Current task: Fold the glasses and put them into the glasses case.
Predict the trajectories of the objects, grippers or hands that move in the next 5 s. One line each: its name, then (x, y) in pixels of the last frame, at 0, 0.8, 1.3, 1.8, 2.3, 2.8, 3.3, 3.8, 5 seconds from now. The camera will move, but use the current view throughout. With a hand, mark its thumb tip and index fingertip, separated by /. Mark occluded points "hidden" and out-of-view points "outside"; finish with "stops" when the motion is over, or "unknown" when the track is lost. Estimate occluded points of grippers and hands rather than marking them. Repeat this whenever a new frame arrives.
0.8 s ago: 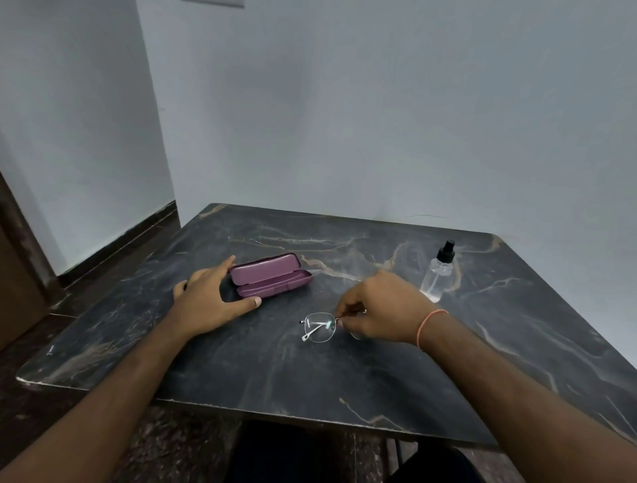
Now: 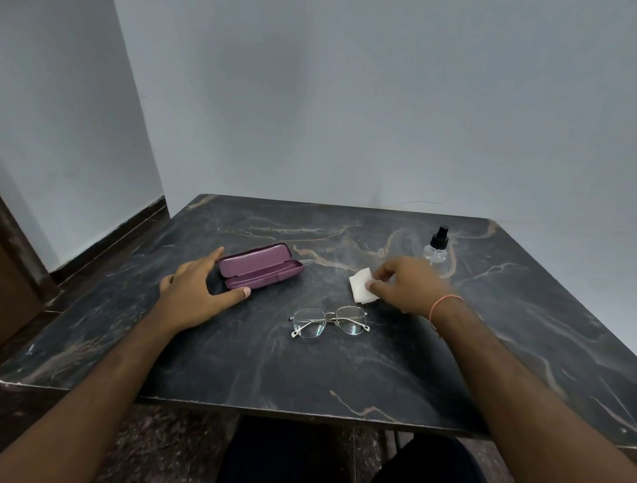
white cleaning cloth: (362, 286) (363, 248) (348, 247) (340, 240) (260, 242) (257, 267) (261, 274) (258, 276) (316, 305)
left hand: (251, 286)/(221, 245) (332, 261)/(349, 237) (333, 255)/(344, 251) (308, 239)/(313, 237) (233, 253)/(243, 239) (239, 269)/(241, 269) (245, 277)/(243, 284) (254, 286)/(240, 289) (257, 288)/(230, 246)
right hand: (371, 283)/(377, 281) (360, 259)/(356, 252) (356, 262)/(351, 251) (363, 257)/(359, 253) (290, 243)/(296, 242) (287, 262)/(291, 260) (292, 268)/(288, 259) (294, 271)/(291, 257) (314, 277)/(318, 278)

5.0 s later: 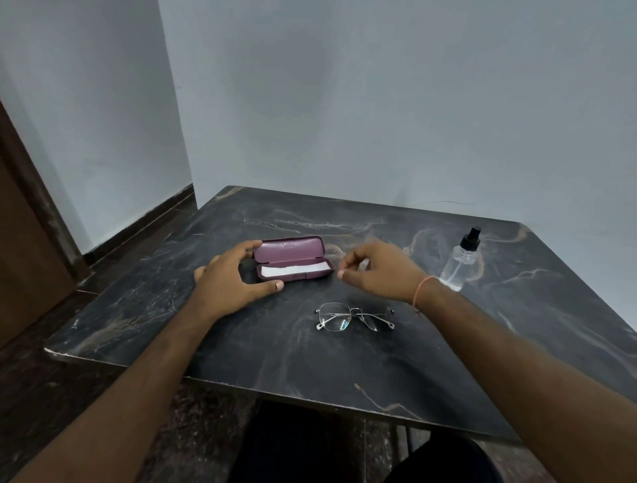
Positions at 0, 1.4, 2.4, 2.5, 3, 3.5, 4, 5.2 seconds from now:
purple glasses case: (292, 259) (350, 279) (348, 283) (347, 283) (344, 283) (354, 284) (357, 289) (353, 295)
metal-framed glasses: (354, 318) (374, 287) (352, 294) (351, 294) (347, 295) (353, 294) (353, 294) hidden
left hand: (284, 279)/(259, 237) (321, 306)/(322, 255) (324, 311)/(325, 256) (324, 311)/(325, 256) (325, 310)/(326, 255) (326, 311)/(324, 260) (324, 307)/(326, 263) (322, 304)/(326, 281)
right hand: (341, 271)/(344, 272) (376, 277)/(378, 278) (356, 288)/(355, 288) (356, 287)/(355, 287) (352, 285)/(349, 284) (377, 261)/(370, 246) (380, 280)/(375, 268) (380, 308)/(375, 294)

